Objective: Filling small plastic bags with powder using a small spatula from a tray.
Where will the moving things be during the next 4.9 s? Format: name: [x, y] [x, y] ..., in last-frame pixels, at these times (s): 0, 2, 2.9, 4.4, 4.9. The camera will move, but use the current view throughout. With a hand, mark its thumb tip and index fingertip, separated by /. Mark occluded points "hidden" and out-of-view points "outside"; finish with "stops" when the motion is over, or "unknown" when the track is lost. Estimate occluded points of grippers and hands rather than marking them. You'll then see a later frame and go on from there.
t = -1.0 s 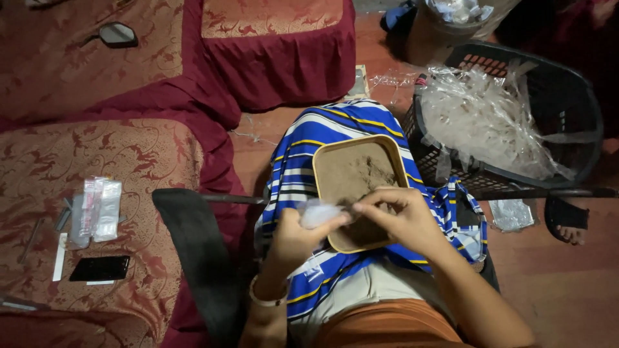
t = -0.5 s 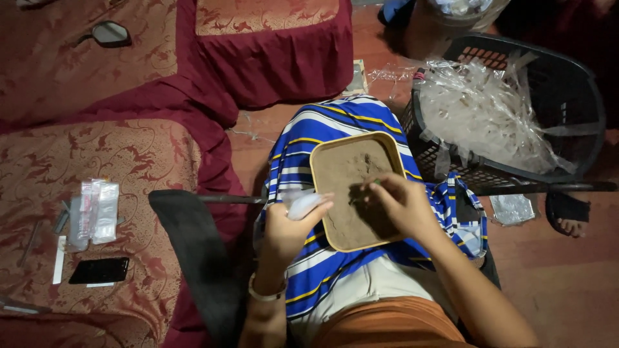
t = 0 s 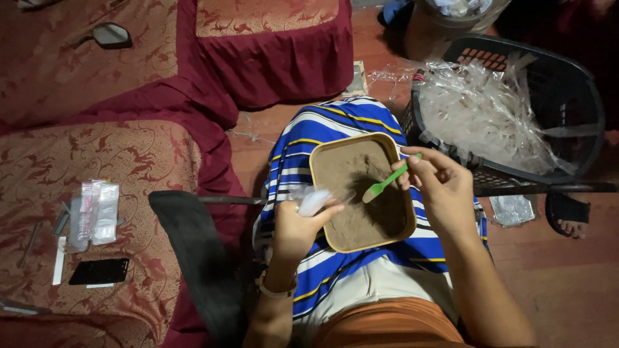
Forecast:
small green plastic spatula: [389, 180] [353, 211] hidden hidden hidden
bundle of empty clear plastic bags: [311, 202] [310, 231] [327, 205] [313, 206] [293, 209]
narrow clear plastic bag: [340, 200] [377, 220] [351, 200] hidden hidden
left hand: [353, 206]/[332, 206] [322, 226]/[359, 244] [349, 208]/[353, 224] [352, 214]/[350, 219] [339, 221]/[308, 223]
right hand: [407, 158]/[401, 145] [413, 165]/[403, 171] [361, 211]/[369, 214] [353, 222]/[358, 220] [346, 218]/[346, 205]

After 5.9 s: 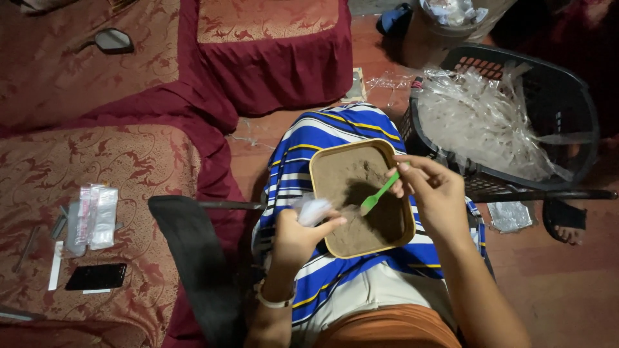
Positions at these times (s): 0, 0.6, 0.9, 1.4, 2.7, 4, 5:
small green plastic spatula: [381, 191] [374, 199] [351, 207] hidden hidden [505, 143] [505, 143]
bundle of empty clear plastic bags: [311, 212] [300, 214] [287, 210] [300, 217] [317, 255] [304, 227] [315, 196]
narrow clear plastic bag: [346, 212] [336, 215] [329, 207] [344, 218] [346, 250] [448, 136] hidden
left hand: [356, 219]/[331, 218] [349, 221]/[327, 211] [331, 206]/[321, 206] [358, 232]/[319, 216] [339, 265]/[340, 249] [322, 238]/[329, 248] [344, 202]/[348, 212]
right hand: [398, 165]/[392, 154] [413, 199]/[398, 197] [355, 206]/[351, 203] [349, 213]/[341, 210] [346, 268]/[350, 248] [474, 130]/[475, 138] [367, 208]/[369, 208]

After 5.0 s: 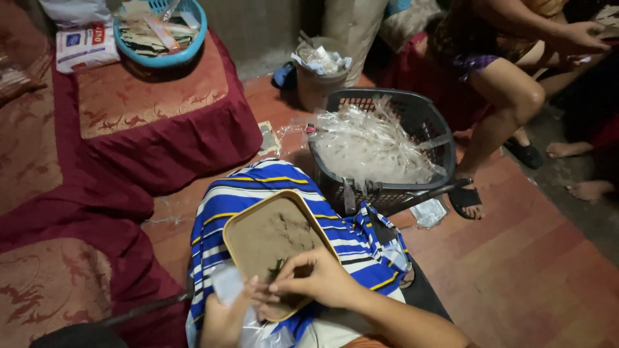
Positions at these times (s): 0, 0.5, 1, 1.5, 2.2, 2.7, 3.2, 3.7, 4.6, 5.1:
small green plastic spatula: [278, 265] [278, 265] [278, 265] hidden hidden [270, 242] [274, 249] [252, 254] hidden hidden
bundle of empty clear plastic bags: [228, 285] [219, 285] [242, 297] [245, 296] [222, 289] [226, 281] [228, 268] [233, 277] [192, 292] [227, 298]
narrow clear plastic bag: hidden hidden [271, 294] [269, 287] [252, 281] [248, 264] [257, 270] [259, 267] [238, 272] [231, 298]
left hand: [259, 280]/[268, 287] [248, 273]/[255, 302] [281, 301]/[279, 297] [271, 294]/[267, 304] [255, 288]/[251, 286] [255, 280]/[241, 298] [266, 269]/[253, 267] [273, 281]/[249, 283] [243, 277]/[209, 284] [253, 311]/[225, 301]
right hand: [271, 288]/[274, 287] [275, 309]/[276, 304] [276, 287]/[282, 284] [271, 281]/[271, 279] [276, 265]/[268, 263] [283, 240]/[280, 240] [294, 227]/[289, 222] [284, 224]/[277, 210] [235, 285]/[230, 261] [214, 324]/[207, 326]

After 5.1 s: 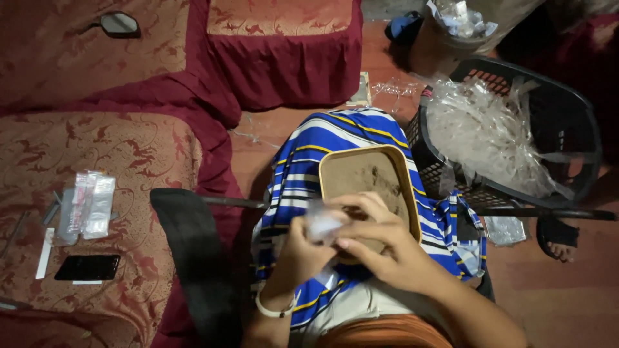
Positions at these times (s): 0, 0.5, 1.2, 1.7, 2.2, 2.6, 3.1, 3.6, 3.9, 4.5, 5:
small green plastic spatula: hidden hidden hidden hidden [355, 204] [355, 204] [355, 204] [355, 204] [361, 199] [371, 190] [376, 196]
bundle of empty clear plastic bags: [323, 223] [336, 258] [329, 227] [328, 218] [327, 216] [331, 214] [317, 207] [310, 213] [293, 208] [308, 210] [317, 208]
narrow clear plastic bag: [340, 224] [388, 228] [360, 225] [356, 219] [449, 184] hidden hidden hidden hidden hidden hidden
narrow clear plastic bag: hidden hidden hidden hidden hidden hidden hidden [346, 217] [327, 210] [337, 207] [345, 209]
left hand: [347, 244]/[317, 225] [358, 290]/[357, 288] [358, 240]/[356, 226] [356, 233]/[320, 225] [355, 236]/[357, 227] [362, 226]/[355, 238] [348, 205]/[354, 223] [343, 226]/[305, 226] [326, 213]/[290, 225] [343, 217]/[312, 221] [363, 216]/[327, 217]
right hand: [342, 240]/[329, 238] [434, 162]/[419, 169] [353, 253]/[356, 232] [357, 222]/[361, 216] [512, 157]/[520, 173] [368, 217]/[374, 204] [361, 219]/[364, 217] [363, 222]/[367, 215] [357, 208]/[355, 201] [386, 175]/[383, 167] [399, 181]/[394, 172]

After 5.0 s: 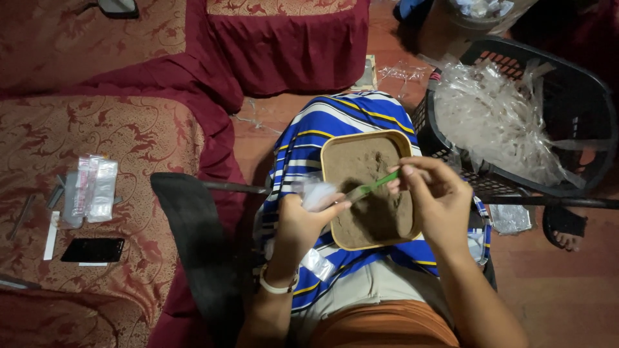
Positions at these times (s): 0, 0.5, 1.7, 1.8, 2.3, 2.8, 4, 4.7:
small green plastic spatula: [377, 184] [398, 169] [357, 186] [357, 186] [357, 186] [357, 186] [357, 186] [368, 174]
bundle of empty clear plastic bags: [317, 195] [312, 193] [347, 251] [340, 246] [333, 207] [333, 206] [308, 195] [301, 198]
narrow clear plastic bag: [346, 196] [340, 187] [397, 214] [395, 227] [359, 215] [360, 209] hidden hidden
narrow clear plastic bag: hidden hidden hidden hidden hidden hidden [348, 210] [330, 194]
left hand: [364, 204]/[327, 205] [349, 204]/[311, 205] [364, 281]/[357, 271] [363, 289]/[368, 278] [363, 223]/[357, 232] [359, 225]/[327, 215] [342, 201]/[341, 201] [339, 202]/[304, 214]
right hand: [401, 169]/[397, 159] [423, 159]/[421, 152] [443, 157]/[416, 159] [429, 161]/[413, 168] [367, 232]/[357, 207] [358, 211]/[371, 212] [366, 216]/[372, 216] [377, 169]/[378, 164]

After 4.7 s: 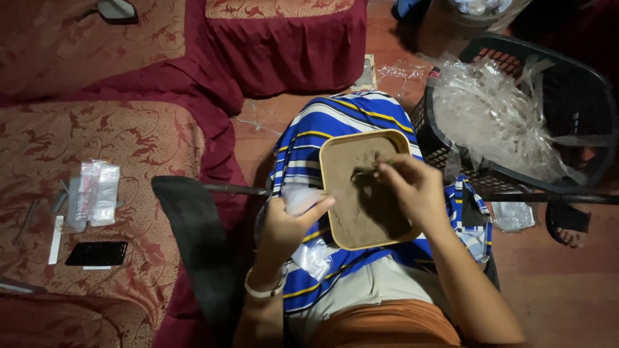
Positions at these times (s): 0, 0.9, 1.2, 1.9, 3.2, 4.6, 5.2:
small green plastic spatula: [366, 175] [382, 181] [378, 181] hidden [360, 187] [360, 187] hidden
bundle of empty clear plastic bags: [300, 200] [318, 196] [321, 197] [309, 201] [332, 209] [338, 208] [314, 206]
narrow clear plastic bag: [329, 195] [345, 195] [345, 191] [350, 203] [363, 212] hidden hidden
left hand: [338, 203]/[303, 215] [366, 202]/[341, 200] [368, 197]/[342, 201] [345, 221]/[320, 211] [358, 218]/[360, 212] [370, 222]/[357, 238] [346, 217]/[311, 220]
right hand: [375, 170]/[376, 164] [400, 166]/[399, 151] [396, 175]/[388, 167] [358, 197]/[346, 192] [361, 222]/[371, 216] [358, 217]/[365, 203] [357, 206]/[359, 196]

